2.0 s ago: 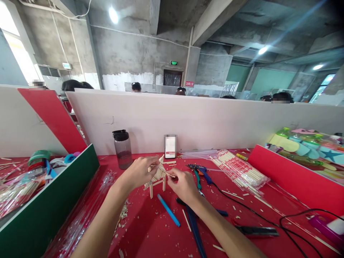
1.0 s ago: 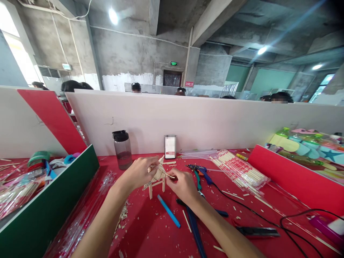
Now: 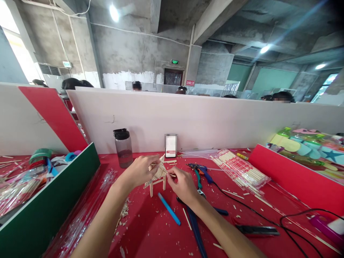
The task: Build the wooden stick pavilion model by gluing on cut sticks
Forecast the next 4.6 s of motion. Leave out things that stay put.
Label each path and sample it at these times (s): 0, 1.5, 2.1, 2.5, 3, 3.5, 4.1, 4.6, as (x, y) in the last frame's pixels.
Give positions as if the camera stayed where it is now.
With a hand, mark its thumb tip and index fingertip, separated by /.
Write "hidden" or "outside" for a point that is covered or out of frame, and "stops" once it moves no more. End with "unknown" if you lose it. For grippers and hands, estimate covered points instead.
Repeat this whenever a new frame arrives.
short wooden stick: (166, 171) (167, 172) (167, 172) (167, 175) (167, 178) (164, 183) (165, 186) (165, 187)
left hand: (157, 165)/(161, 167) (157, 166)/(161, 167) (157, 165)/(159, 169) (159, 166)/(161, 169) (165, 180)/(163, 183) (172, 187)/(169, 189) stops
right hand: (168, 175)/(167, 177) (169, 178)/(168, 177) (168, 177)/(168, 177) (170, 180)/(167, 179) (172, 187)/(169, 170) (165, 189)/(162, 177) (167, 190)/(163, 182) (168, 191)/(163, 185)

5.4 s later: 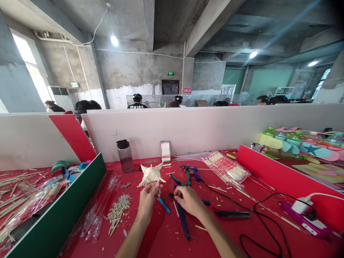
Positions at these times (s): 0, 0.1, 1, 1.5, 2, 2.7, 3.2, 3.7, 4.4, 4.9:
light blue marker pen: (164, 205) (164, 205) (173, 203) (174, 186) (166, 189) (170, 178) (169, 181) (169, 181) (170, 181) (179, 177)
translucent marker cap: hidden hidden (163, 202) (162, 207) (160, 212) stops
right hand: (176, 197)/(174, 197) (171, 200)/(170, 200) (170, 209)/(166, 203) (173, 190)/(171, 195) (167, 195)/(162, 200) (165, 179)/(163, 177) (164, 182)/(162, 180) (164, 182)/(162, 181) (165, 182)/(162, 181) (174, 179)/(172, 177)

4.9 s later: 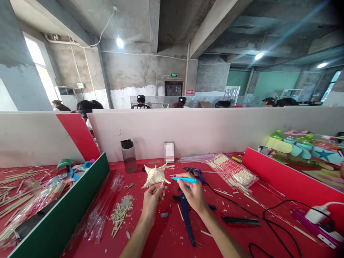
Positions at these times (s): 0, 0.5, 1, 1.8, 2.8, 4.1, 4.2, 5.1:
short wooden stick: (162, 185) (162, 203) (162, 206) (162, 207) (158, 200) (160, 200) stops
light blue marker pen: (184, 179) (184, 206) (179, 211) (166, 216) (171, 200) (171, 222) stops
translucent marker cap: (164, 215) (164, 215) (165, 213) (163, 215) (170, 199) hidden hidden hidden
dark blue long-handled cutter: (184, 205) (184, 205) (184, 205) (184, 205) (184, 205) (193, 202) (192, 204) (184, 210)
left hand: (165, 185)/(164, 185) (166, 204)/(162, 208) (165, 206)/(161, 212) (166, 208)/(161, 213) (161, 202)/(158, 203) (163, 203)/(163, 197) (163, 204)/(163, 197) (165, 203)/(166, 197)
right hand: (180, 180)/(177, 179) (181, 207)/(177, 207) (179, 213)/(178, 214) (166, 219)/(168, 217) (174, 202)/(167, 203) (193, 209)/(187, 194) (193, 210)/(184, 196) (184, 212)/(177, 208)

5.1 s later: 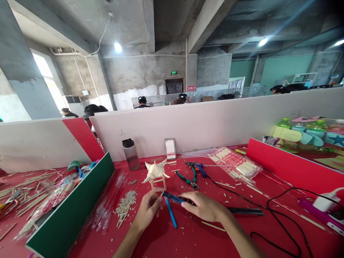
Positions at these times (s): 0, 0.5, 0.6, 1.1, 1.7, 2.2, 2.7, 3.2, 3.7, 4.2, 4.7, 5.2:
dark blue long-handled cutter: (178, 199) (177, 200) (177, 201) (177, 201) (177, 200) (176, 200) (174, 199) (173, 199) (174, 199) (169, 199) (169, 200) (185, 190)
left hand: (164, 196)/(166, 191) (166, 200)/(169, 195) (166, 199)/(169, 195) (166, 199)/(168, 196) (165, 198)/(166, 191) (163, 199)/(166, 195) (161, 202)/(165, 198) (160, 201)/(164, 197) (157, 196)/(162, 195) (149, 195)/(156, 193) (149, 196)/(157, 191) (160, 193)/(158, 198)
right hand: (183, 203)/(176, 200) (182, 205)/(177, 206) (182, 205)/(178, 208) (181, 204)/(177, 204) (180, 204)/(178, 201) (178, 202)/(185, 204) (176, 201)/(183, 202) (174, 201)/(182, 202) (172, 202)/(179, 198) (165, 204)/(173, 195) (165, 204)/(174, 196) (186, 194)/(192, 186)

